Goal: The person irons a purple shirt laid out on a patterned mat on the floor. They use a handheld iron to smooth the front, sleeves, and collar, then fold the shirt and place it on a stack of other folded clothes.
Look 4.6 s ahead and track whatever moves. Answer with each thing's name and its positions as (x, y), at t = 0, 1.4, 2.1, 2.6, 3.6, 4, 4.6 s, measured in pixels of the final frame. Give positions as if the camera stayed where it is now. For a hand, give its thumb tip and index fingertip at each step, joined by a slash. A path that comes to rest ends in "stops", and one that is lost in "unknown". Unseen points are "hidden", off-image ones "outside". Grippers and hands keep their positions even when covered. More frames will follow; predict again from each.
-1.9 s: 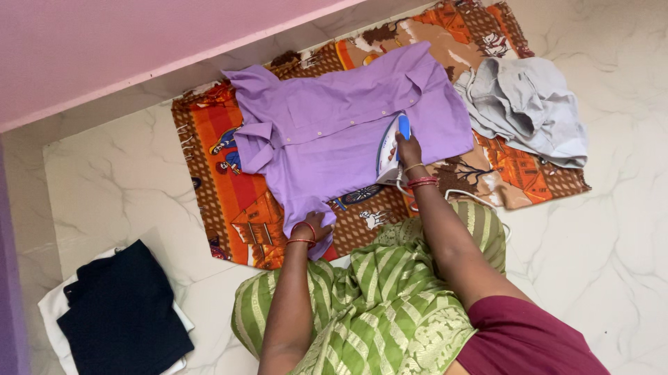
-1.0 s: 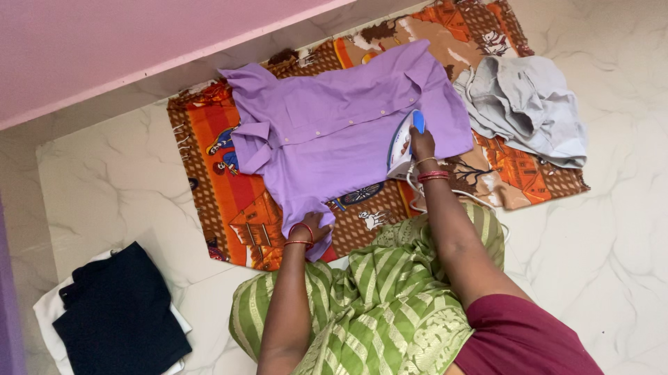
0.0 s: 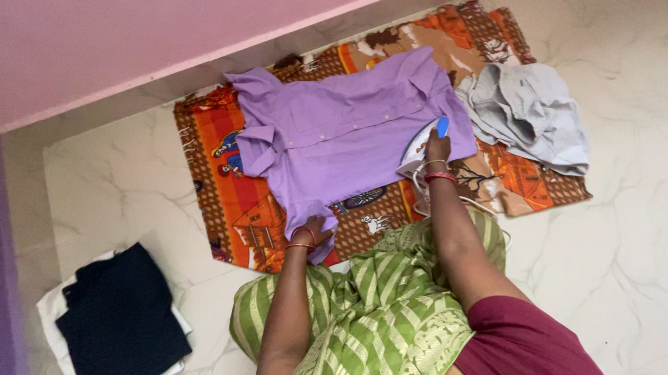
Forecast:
blue and white iron: (425, 149) (310, 183) (308, 182) (307, 182) (306, 188) (295, 183) (288, 183)
left hand: (333, 232)/(324, 216) (336, 233)/(327, 218) (255, 158)/(249, 154) (230, 161)/(215, 161) (306, 216)/(292, 213) (304, 219)/(292, 215) (313, 217)/(300, 214)
right hand: (434, 126)/(430, 137) (302, 180)/(315, 172) (302, 179)/(312, 170) (300, 179)/(311, 169) (300, 184)/(310, 172) (289, 179)/(301, 169) (281, 180)/(290, 169)

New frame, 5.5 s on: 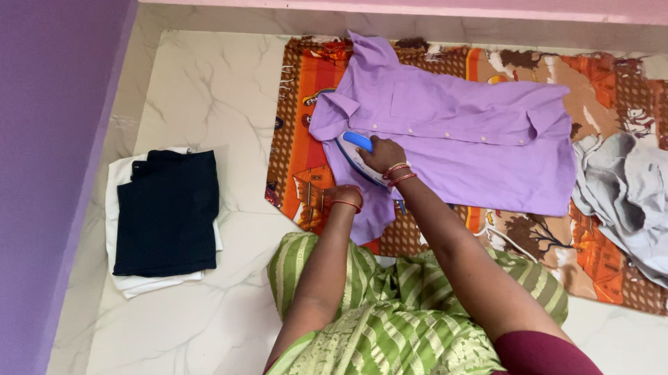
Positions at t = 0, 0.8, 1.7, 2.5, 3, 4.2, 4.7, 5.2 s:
blue and white iron: (365, 158) (383, 178) (386, 179) (365, 169) (371, 187) (370, 205) (371, 202) (376, 206)
left hand: (364, 204)/(351, 201) (398, 224)/(397, 216) (400, 226)/(405, 220) (340, 139)/(340, 137) (328, 138)/(329, 135) (332, 144)/(333, 141) (347, 215)/(341, 218) (352, 221)/(343, 222)
right hand: (359, 151)/(373, 147) (381, 171)/(396, 166) (384, 172)/(397, 168) (355, 157)/(371, 157) (363, 179)/(381, 179) (364, 199)/(379, 193) (363, 197)/(378, 190) (368, 199)/(384, 197)

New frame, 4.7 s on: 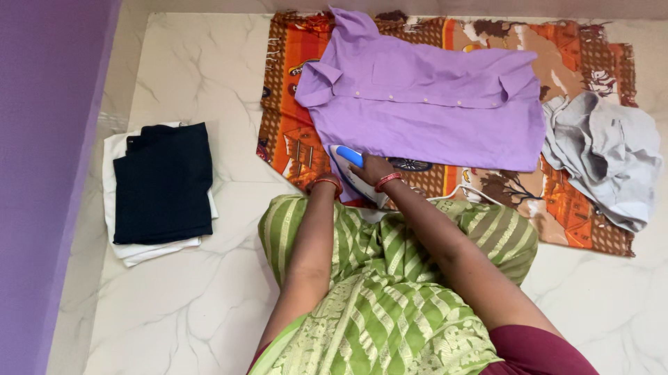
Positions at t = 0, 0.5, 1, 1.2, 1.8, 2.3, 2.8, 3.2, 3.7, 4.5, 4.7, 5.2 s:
blue and white iron: (358, 173) (364, 177) (366, 176) (363, 178) (359, 189) (356, 204) (363, 188) (366, 184) (375, 178) (377, 155) (384, 152) (427, 164)
left hand: (337, 188)/(331, 192) (341, 193)/(333, 196) (345, 197)/(334, 198) (347, 196)/(335, 197) (316, 154)/(307, 152) (326, 163)/(326, 153) (325, 167)/(322, 162) (337, 194)/(338, 182) (339, 195)/(339, 185) (347, 196)/(345, 186) (348, 197)/(343, 186) (348, 192)/(344, 178)
right hand: (350, 168)/(365, 161) (355, 170)/(371, 169) (357, 169)/(372, 169) (356, 173)/(371, 170) (353, 189)/(364, 183) (358, 209)/(363, 199) (358, 191)/(368, 184) (359, 181)/(370, 180) (372, 167)/(374, 175) (374, 142)/(381, 146) (380, 139)/(386, 144) (428, 150)/(431, 156)

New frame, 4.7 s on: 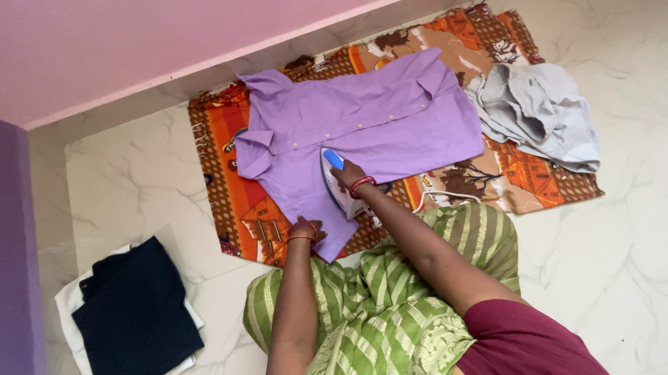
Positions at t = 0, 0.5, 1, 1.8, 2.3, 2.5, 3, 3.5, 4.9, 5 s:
blue and white iron: (341, 180) (384, 174) (395, 177) (329, 198) (305, 216) (299, 211) (293, 215) (307, 232) (304, 206) (299, 202)
left hand: (327, 234)/(320, 224) (326, 229)/(317, 217) (326, 228)/(315, 212) (220, 199)/(216, 197) (221, 202)/(220, 199) (223, 202)/(222, 198) (231, 202)/(230, 198) (237, 198)/(234, 195) (297, 227)/(292, 221) (298, 227)/(292, 222)
right hand: (332, 170)/(340, 171) (379, 163)/(384, 165) (390, 167)/(397, 169) (325, 196)/(331, 197) (293, 213)/(304, 212) (286, 209)/(298, 206) (284, 215)/(289, 211) (299, 234)/(307, 228) (301, 205)/(301, 187) (301, 202)/(296, 186)

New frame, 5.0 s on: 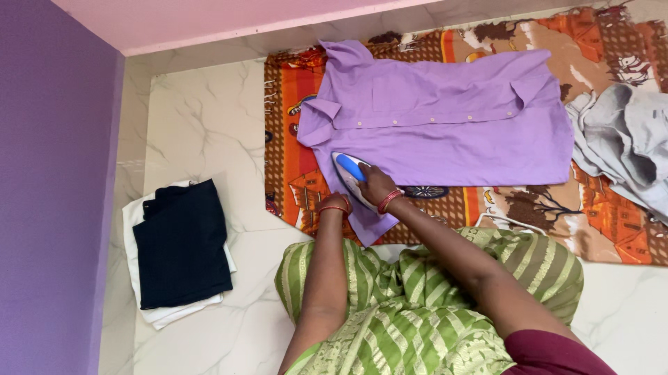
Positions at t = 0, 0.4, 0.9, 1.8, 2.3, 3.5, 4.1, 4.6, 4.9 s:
purple button-up shirt: (428, 126) (430, 128) (429, 127) (438, 129) (439, 128) (442, 127) (450, 122) (451, 116) (443, 161)
blue and white iron: (358, 181) (347, 168) (367, 167) (518, 194) (601, 222) (613, 226) stops
left hand: (349, 206)/(344, 198) (351, 208)/(344, 200) (353, 209)/(344, 200) (361, 203)/(348, 194) (362, 207)/(351, 194) (368, 206)/(358, 203) (344, 172)/(346, 170) (319, 174)/(324, 167) (243, 231)/(249, 216)
right hand: (360, 183)/(361, 164) (349, 164)/(346, 147) (369, 165)/(372, 145) (522, 190)/(537, 175) (607, 218)/(630, 213) (507, 213)/(511, 193) (484, 212)/(489, 183) (534, 182)/(574, 162) (614, 198)/outside

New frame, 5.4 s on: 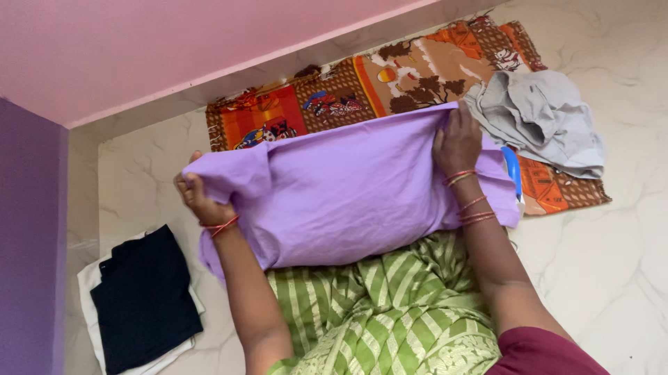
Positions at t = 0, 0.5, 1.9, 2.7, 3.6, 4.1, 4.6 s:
left hand: (190, 175)/(190, 170) (238, 165)/(241, 168) (270, 214)/(268, 217) (273, 217)/(266, 220) (247, 197)/(225, 186) (313, 208)/(300, 191) (307, 209)/(296, 193)
right hand: (441, 131)/(453, 111) (426, 135)/(425, 123) (441, 140)/(443, 131) (365, 178)/(380, 154) (364, 181)/(379, 156) (412, 148)/(434, 136) (454, 133)/(463, 126)

